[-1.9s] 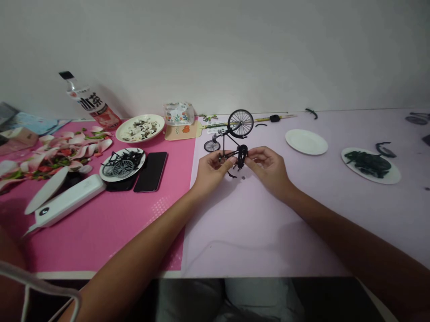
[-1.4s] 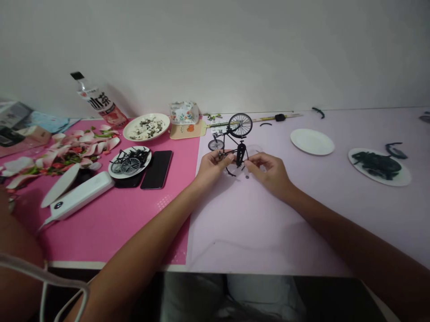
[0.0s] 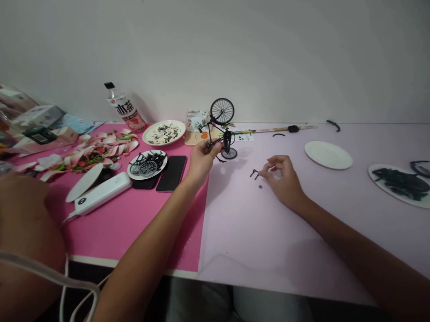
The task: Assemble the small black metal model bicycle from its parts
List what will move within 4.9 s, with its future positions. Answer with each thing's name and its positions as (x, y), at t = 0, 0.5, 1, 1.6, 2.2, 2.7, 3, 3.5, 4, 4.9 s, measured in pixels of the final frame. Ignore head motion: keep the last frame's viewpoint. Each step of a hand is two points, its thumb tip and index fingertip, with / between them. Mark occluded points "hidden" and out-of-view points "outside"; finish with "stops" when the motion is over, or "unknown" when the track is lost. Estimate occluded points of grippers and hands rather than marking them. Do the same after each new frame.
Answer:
black model bicycle frame with front wheel: (220, 131) (208, 126) (213, 134) (212, 139) (202, 139) (210, 139) (215, 141) (228, 145) (231, 146) (233, 148)
small black spoked wheel: (229, 154) (229, 154) (229, 154) (229, 154) (228, 156) (243, 170) (249, 182) (247, 184) stops
left hand: (225, 142)/(220, 141) (216, 139)/(211, 136) (220, 142)/(213, 141) (219, 146)/(215, 146) (208, 144)/(207, 147) (215, 146)/(213, 147) (220, 148)/(217, 148) (230, 154)/(228, 152) (233, 156)/(231, 154) (233, 157)/(231, 155)
right hand: (261, 172)/(269, 163) (272, 165)/(266, 169) (263, 180)/(264, 180) (255, 187)/(256, 190) (232, 162)/(228, 165) (248, 169)/(246, 170) (252, 173)/(252, 174) (249, 182)/(249, 187) (248, 183)/(244, 188) (245, 189)/(242, 189)

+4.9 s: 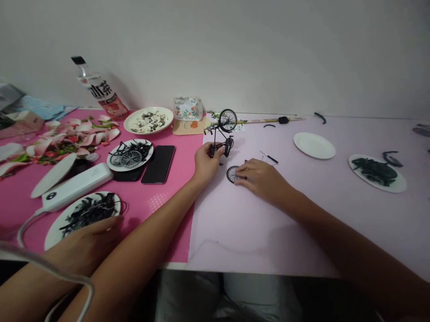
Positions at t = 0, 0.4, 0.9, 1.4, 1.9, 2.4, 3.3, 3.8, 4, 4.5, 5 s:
black model bicycle frame with front wheel: (223, 138) (223, 138) (223, 138) (224, 138) (223, 138) (224, 137) (232, 136) (239, 142) stops
small black spoked wheel: (236, 174) (236, 176) (236, 175) (236, 174) (236, 174) (239, 173) (258, 153) stops
left hand: (224, 147)/(221, 145) (224, 148)/(222, 145) (225, 148)/(222, 145) (226, 147)/(222, 146) (226, 148)/(222, 146) (227, 148)/(223, 146) (235, 148)/(230, 146) (243, 154)/(241, 151) stops
right hand: (235, 180)/(232, 180) (235, 185)/(235, 178) (234, 185)/(233, 178) (235, 179)/(234, 177) (235, 178)/(231, 167) (232, 179)/(233, 173) (251, 153)/(256, 152) (254, 150)/(253, 148) (255, 150)/(251, 149) (250, 152)/(250, 150) (253, 150)/(253, 151)

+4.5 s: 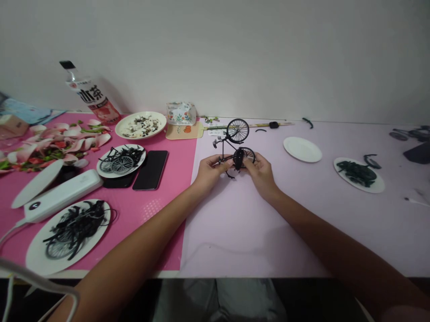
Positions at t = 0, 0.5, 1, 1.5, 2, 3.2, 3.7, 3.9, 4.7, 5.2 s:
small black spoked wheel: (245, 158) (247, 157) (247, 157) (246, 159) (241, 161) (238, 167) (237, 172) (236, 171) (236, 171) (235, 164)
left hand: (237, 161)/(234, 157) (237, 160)/(232, 156) (236, 160)/(231, 155) (234, 159)/(229, 154) (233, 160)/(230, 155) (239, 169)/(233, 161) (239, 171)/(234, 167) (238, 169)/(233, 165) (238, 168)/(235, 165) (232, 160)/(229, 161)
right hand: (241, 157)/(242, 155) (244, 155)/(245, 156) (244, 157)/(245, 157) (244, 157)/(244, 159) (238, 162)/(239, 160) (235, 167)/(240, 168) (236, 172)/(238, 171) (237, 170)/(239, 170) (238, 171)/(239, 171) (259, 146)/(250, 160)

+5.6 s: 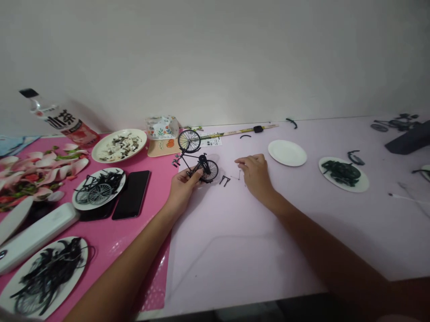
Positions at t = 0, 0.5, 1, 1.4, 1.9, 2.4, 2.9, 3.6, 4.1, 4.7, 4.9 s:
black model bicycle frame with front wheel: (196, 158) (199, 160) (200, 158) (202, 149) (206, 152) (210, 153) (212, 154) (216, 155) (220, 156) (218, 156) (216, 157)
small black spoked wheel: (208, 171) (211, 174) (212, 171) (216, 158) (219, 164) (222, 164) (224, 165) (226, 167) stops
left hand: (204, 170)/(202, 168) (208, 172)/(205, 171) (209, 169)/(206, 169) (214, 156)/(210, 157) (217, 161)/(214, 161) (222, 163)/(219, 161) (223, 165)/(221, 162) (225, 166)/(223, 164) (229, 169)/(227, 166) (232, 175)/(225, 165) (230, 173)/(225, 165)
right hand: (240, 164)/(234, 164) (245, 170)/(235, 172) (249, 171)/(241, 176) (242, 170)/(241, 174) (232, 168)/(233, 170) (225, 176)/(226, 174) (226, 176)/(227, 174) (229, 173)/(227, 172) (231, 171)/(229, 172) (232, 171)/(234, 168) (232, 171)/(233, 167)

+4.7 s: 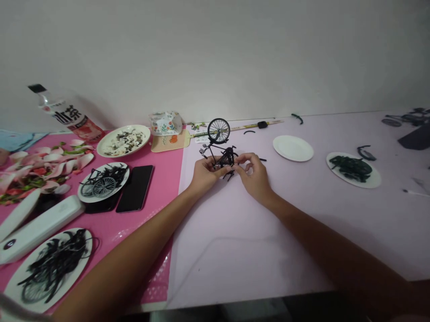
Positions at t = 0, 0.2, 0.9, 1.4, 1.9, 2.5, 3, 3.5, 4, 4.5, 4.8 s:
black model bicycle frame with front wheel: (221, 150) (220, 151) (217, 150) (206, 146) (197, 144) (207, 146) (216, 150) (228, 158) (228, 160) stops
small black spoked wheel: (230, 163) (230, 162) (229, 161) (218, 156) (211, 154) (220, 156) (228, 163) (237, 172) (237, 175) stops
small black-handled screwdriver: (261, 159) (261, 159) (261, 159) (261, 159) (261, 159) (257, 158) (259, 147) (248, 156) (246, 157) (245, 157) (246, 153)
left hand: (235, 168)/(229, 160) (234, 166)/(228, 159) (233, 166)/(225, 158) (224, 159)/(214, 154) (216, 156)/(207, 152) (223, 160)/(216, 154) (229, 166)/(222, 157) (239, 177)/(235, 165) (239, 178)/(235, 165) (239, 180)/(236, 170) (238, 179)/(235, 170)
right hand: (235, 165)/(237, 162) (236, 165)/(237, 162) (254, 149)/(260, 146) (268, 139)/(262, 143) (262, 145)/(255, 146) (259, 157)/(258, 162) (252, 150)/(253, 151) (246, 159)/(244, 158) (243, 160)/(244, 159) (247, 158)/(238, 159) (243, 159)/(241, 148)

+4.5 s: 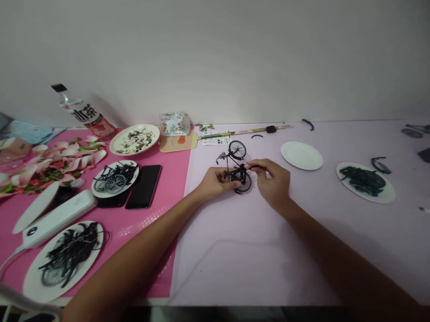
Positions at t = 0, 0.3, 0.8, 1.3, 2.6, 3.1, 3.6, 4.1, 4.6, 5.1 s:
black model bicycle frame with front wheel: (235, 167) (236, 167) (238, 167) (237, 167) (234, 164) (234, 162) (225, 157) (222, 169) (226, 171) (226, 172)
small black spoked wheel: (243, 182) (243, 182) (243, 183) (244, 182) (241, 179) (242, 178) (236, 170) (234, 182) (235, 187) (235, 187)
small black-handled screwdriver: (254, 167) (254, 164) (254, 165) (253, 164) (249, 168) (257, 165) (273, 155) (255, 164) (246, 171) (245, 173)
left hand: (245, 186)/(242, 175) (244, 184)/(241, 174) (244, 184)/(242, 175) (243, 186)/(241, 175) (245, 185)/(241, 171) (244, 184)/(241, 168) (236, 173)/(231, 163) (234, 187)/(230, 173) (237, 192)/(234, 178) (237, 192)/(234, 180)
right hand: (254, 164)/(245, 165) (251, 165)/(249, 154) (250, 165)/(246, 158) (253, 165)/(247, 161) (245, 172)/(244, 171) (243, 166)/(250, 166) (270, 154)/(268, 147) (255, 162)/(258, 161) (247, 170)/(251, 170) (244, 174)/(244, 171)

